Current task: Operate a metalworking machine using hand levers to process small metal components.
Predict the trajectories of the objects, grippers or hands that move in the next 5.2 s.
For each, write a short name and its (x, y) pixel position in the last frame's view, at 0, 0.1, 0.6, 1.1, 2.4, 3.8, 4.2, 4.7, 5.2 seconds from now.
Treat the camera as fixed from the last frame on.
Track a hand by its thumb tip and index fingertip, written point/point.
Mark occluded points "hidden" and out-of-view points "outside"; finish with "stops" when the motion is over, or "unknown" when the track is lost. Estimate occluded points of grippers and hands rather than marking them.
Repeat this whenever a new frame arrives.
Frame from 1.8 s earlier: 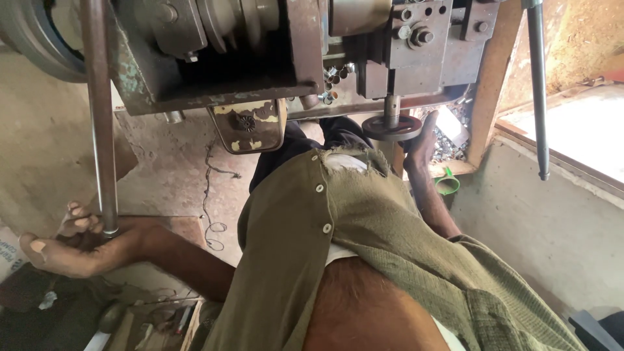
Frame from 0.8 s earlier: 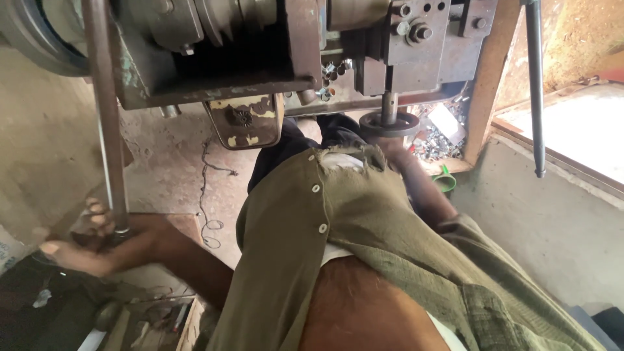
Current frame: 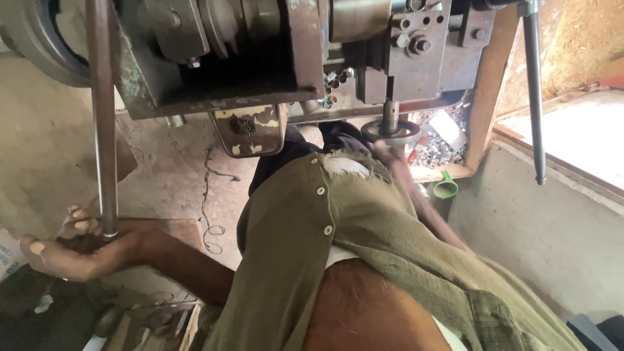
long steel lever: (104, 117) (105, 118) (104, 120) (104, 121) (97, 120) (106, 124) (110, 125) (107, 124) (103, 130)
left hand: (81, 217)/(50, 248) (85, 215)/(51, 247) (87, 219)/(52, 243) (83, 223)/(49, 244) (71, 219)/(41, 241) (99, 217)/(58, 243) (92, 211)/(58, 247) (102, 216)/(65, 245) (95, 217)/(69, 240)
right hand: (380, 144)/(378, 131) (412, 128)/(394, 125) (441, 117)/(404, 120) (361, 136)/(359, 137) (383, 140)/(377, 134) (397, 149)/(386, 146) (370, 130)/(384, 124) (377, 139)/(376, 128) (441, 112)/(404, 114)

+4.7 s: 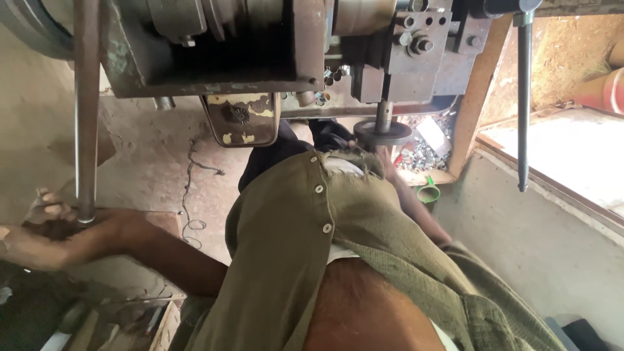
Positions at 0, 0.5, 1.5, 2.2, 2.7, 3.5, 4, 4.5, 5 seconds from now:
left hand: (76, 208)/(31, 238) (67, 209)/(35, 233) (79, 203)/(41, 230) (66, 207)/(34, 235) (66, 210)/(38, 234) (73, 206)/(42, 231) (82, 209)/(47, 242) (66, 206)/(35, 228) (68, 210)/(36, 229)
right hand: (366, 142)/(366, 132) (430, 120)/(394, 119) (395, 146)/(385, 140) (385, 136)/(384, 121) (424, 120)/(395, 117) (368, 127)/(369, 118) (360, 144)/(363, 134) (379, 143)/(376, 131) (420, 124)/(392, 121)

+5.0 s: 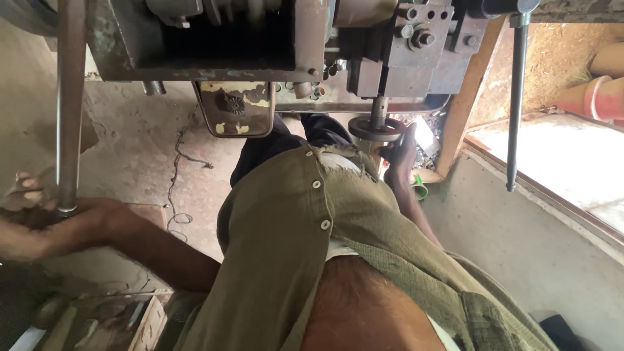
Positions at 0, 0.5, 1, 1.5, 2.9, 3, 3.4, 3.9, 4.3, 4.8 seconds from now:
left hand: (55, 202)/(20, 222) (54, 199)/(19, 216) (57, 198)/(24, 225) (66, 201)/(22, 230) (63, 196)/(24, 227) (63, 196)/(24, 229) (66, 196)/(22, 223) (46, 194)/(11, 228) (47, 200)/(16, 221) (62, 195)/(21, 222)
right hand: (416, 125)/(388, 121) (425, 120)/(390, 122) (385, 135)/(378, 128) (365, 137)/(359, 128) (426, 118)/(392, 118) (406, 122)/(386, 119) (389, 143)/(382, 135) (368, 136)/(365, 128) (369, 128)/(371, 123) (427, 121)/(392, 119)

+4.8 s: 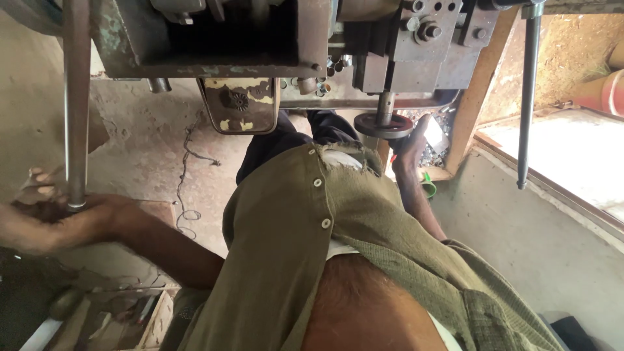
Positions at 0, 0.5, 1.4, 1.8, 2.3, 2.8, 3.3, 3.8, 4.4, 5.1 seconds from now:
right hand: (431, 119)/(395, 117) (428, 117)/(395, 117) (364, 127)/(368, 124) (383, 127)/(388, 116) (433, 117)/(398, 114) (437, 116)/(397, 115) (394, 134)/(392, 130) (364, 129)/(369, 121) (382, 136)/(374, 129) (443, 114)/(399, 114)

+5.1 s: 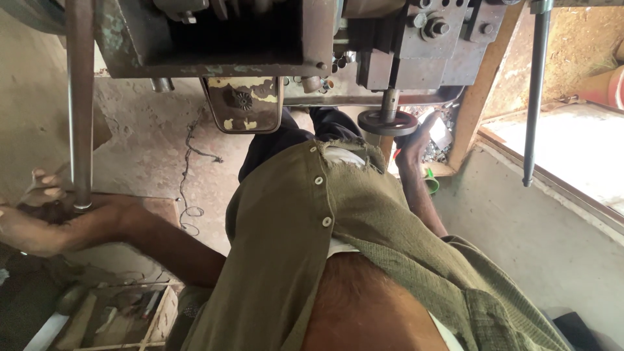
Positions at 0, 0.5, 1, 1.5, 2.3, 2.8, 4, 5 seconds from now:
long steel lever: (81, 104) (78, 105) (99, 106) (80, 101) (77, 104) (81, 104) (83, 101) (85, 102)
left hand: (75, 192)/(33, 228) (67, 192)/(31, 227) (82, 188)/(39, 224) (68, 197)/(26, 228) (71, 194)/(29, 224) (76, 195)/(40, 234) (69, 191)/(28, 226) (62, 191)/(25, 228)
right hand: (441, 114)/(398, 113) (366, 130)/(365, 127) (372, 129)/(370, 118) (392, 135)/(386, 129) (434, 118)/(401, 118) (426, 116)/(400, 114) (383, 142)/(389, 123) (438, 117)/(402, 114)

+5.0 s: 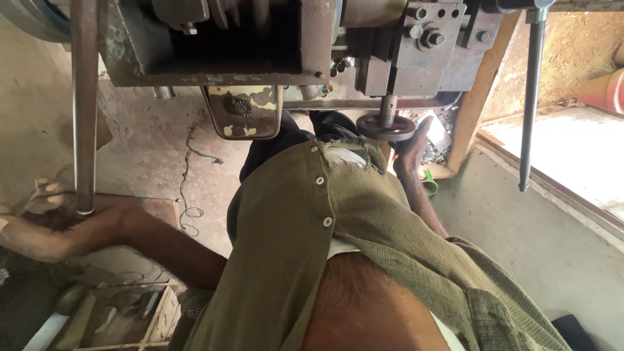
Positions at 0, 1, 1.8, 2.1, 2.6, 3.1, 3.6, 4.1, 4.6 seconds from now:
long steel lever: (85, 107) (84, 109) (95, 111) (107, 121) (133, 131) (162, 150) (159, 152) (157, 152) hidden
dark metal handwheel: (385, 128) (383, 126) (380, 126) (381, 127) (380, 118) (377, 107) (376, 110) (376, 98) (355, 55)
left hand: (61, 195)/(24, 232) (76, 194)/(31, 220) (82, 195)/(42, 225) (94, 192)/(57, 222) (117, 192)/(101, 180) (180, 163)/(157, 155) (181, 160)/(153, 139) (175, 143)/(169, 135) (160, 117)/(149, 109)
right hand: (435, 121)/(399, 118) (365, 142)/(364, 134) (366, 131)/(366, 124) (360, 133)/(361, 123) (381, 114)/(365, 110) (375, 116)/(366, 112) (371, 114)/(370, 113) (373, 111)/(375, 118) (392, 136)/(394, 135)

